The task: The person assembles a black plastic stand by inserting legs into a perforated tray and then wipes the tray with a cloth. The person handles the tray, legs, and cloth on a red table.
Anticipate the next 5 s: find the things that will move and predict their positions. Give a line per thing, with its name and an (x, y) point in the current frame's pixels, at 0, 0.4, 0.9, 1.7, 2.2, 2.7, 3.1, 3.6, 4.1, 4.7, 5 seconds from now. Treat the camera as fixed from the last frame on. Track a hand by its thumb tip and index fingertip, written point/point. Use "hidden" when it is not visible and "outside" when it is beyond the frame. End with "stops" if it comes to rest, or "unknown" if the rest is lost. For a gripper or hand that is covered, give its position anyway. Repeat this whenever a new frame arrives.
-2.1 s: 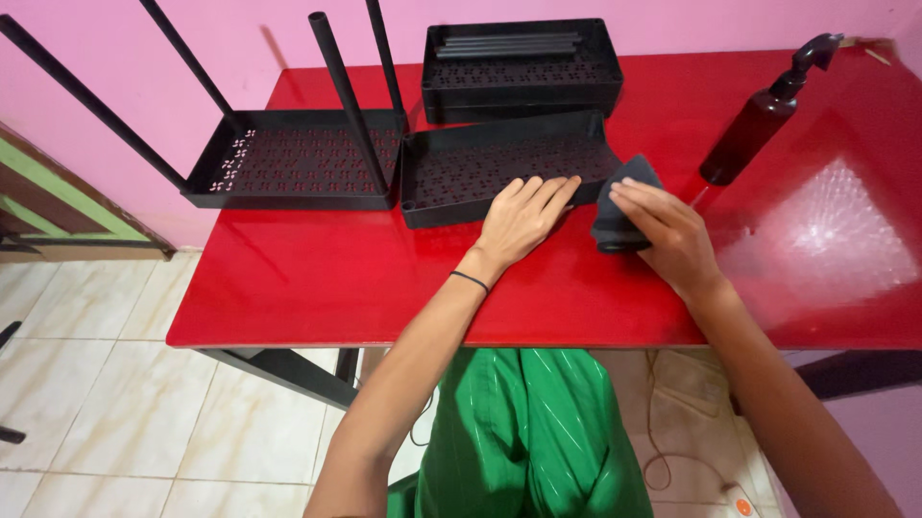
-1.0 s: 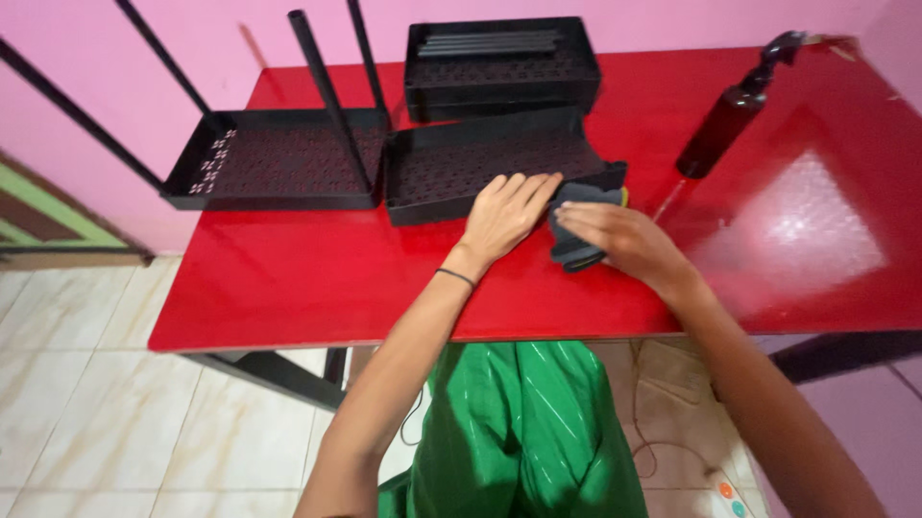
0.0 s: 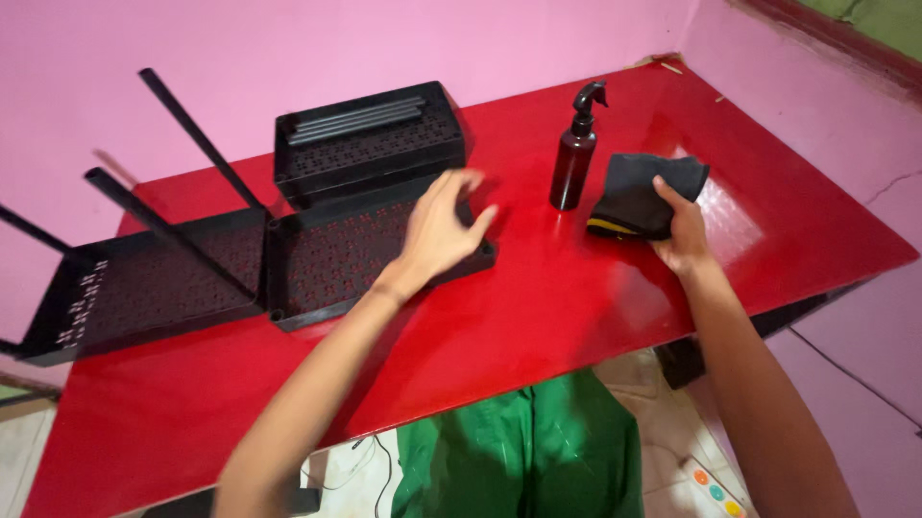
dark grey and yellow cloth: (645, 197) (660, 191) (669, 188) (658, 191) (655, 219) (523, 225) (570, 192) (495, 221) (486, 241) (483, 226) (479, 223)
dark brown spray bottle: (573, 161) (570, 160) (557, 225) (582, 158) (578, 171) stops
left hand: (492, 212)/(475, 180) (594, 163)/(581, 105) (598, 227)/(607, 200) (619, 167)/(567, 100) (513, 227)/(496, 185) (423, 288)/(402, 278) (423, 277)/(394, 254) (420, 259)/(397, 236) (423, 257)/(398, 233) stops
right hand: (661, 180)/(646, 172) (676, 178)/(667, 167) (708, 176)/(676, 163) (700, 179)/(673, 167) (656, 212)/(673, 194) (520, 222)/(526, 214) (562, 182)/(568, 177) (498, 233)/(491, 210) (482, 247)/(478, 233) (473, 243)/(468, 222) (472, 242)/(468, 218)

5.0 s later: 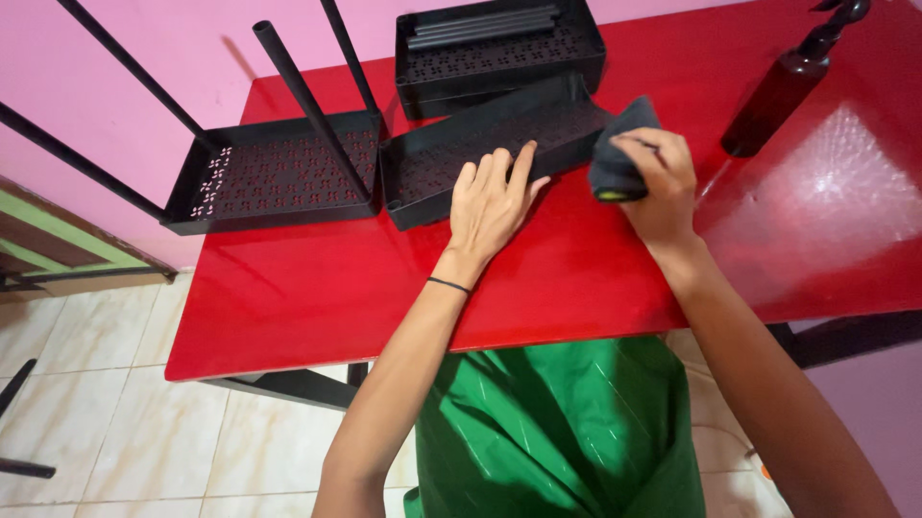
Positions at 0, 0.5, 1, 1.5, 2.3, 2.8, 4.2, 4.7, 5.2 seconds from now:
dark grey and yellow cloth: (622, 151) (618, 154) (590, 177) (575, 198) (574, 191) (595, 168) (608, 154) (603, 157) (595, 168)
left hand: (540, 181)/(528, 144) (527, 181)/(526, 144) (526, 182)/(525, 146) (527, 183)/(525, 146) (524, 184)/(525, 146) (518, 181)/(513, 149) (523, 185)/(513, 152) stops
right hand: (606, 173)/(613, 143) (603, 180)/(602, 145) (593, 205)/(571, 174) (589, 210)/(555, 190) (578, 213)/(556, 185) (589, 197)/(578, 165) (603, 185)/(595, 152) (604, 189)/(589, 156) (596, 197)/(581, 158)

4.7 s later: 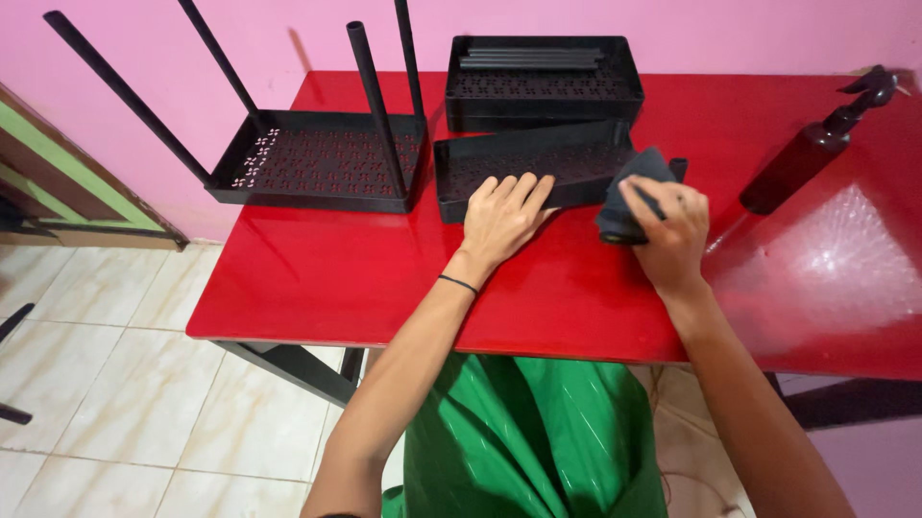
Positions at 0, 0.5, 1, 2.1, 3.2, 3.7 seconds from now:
dark grey and yellow cloth: (632, 196) (622, 204) (609, 218) (619, 216) (609, 215) (635, 200)
right hand: (628, 226)/(620, 193) (620, 232)/(612, 194) (606, 240)/(595, 208) (612, 241)/(607, 207) (592, 240)/(596, 206) (618, 224)/(626, 189)

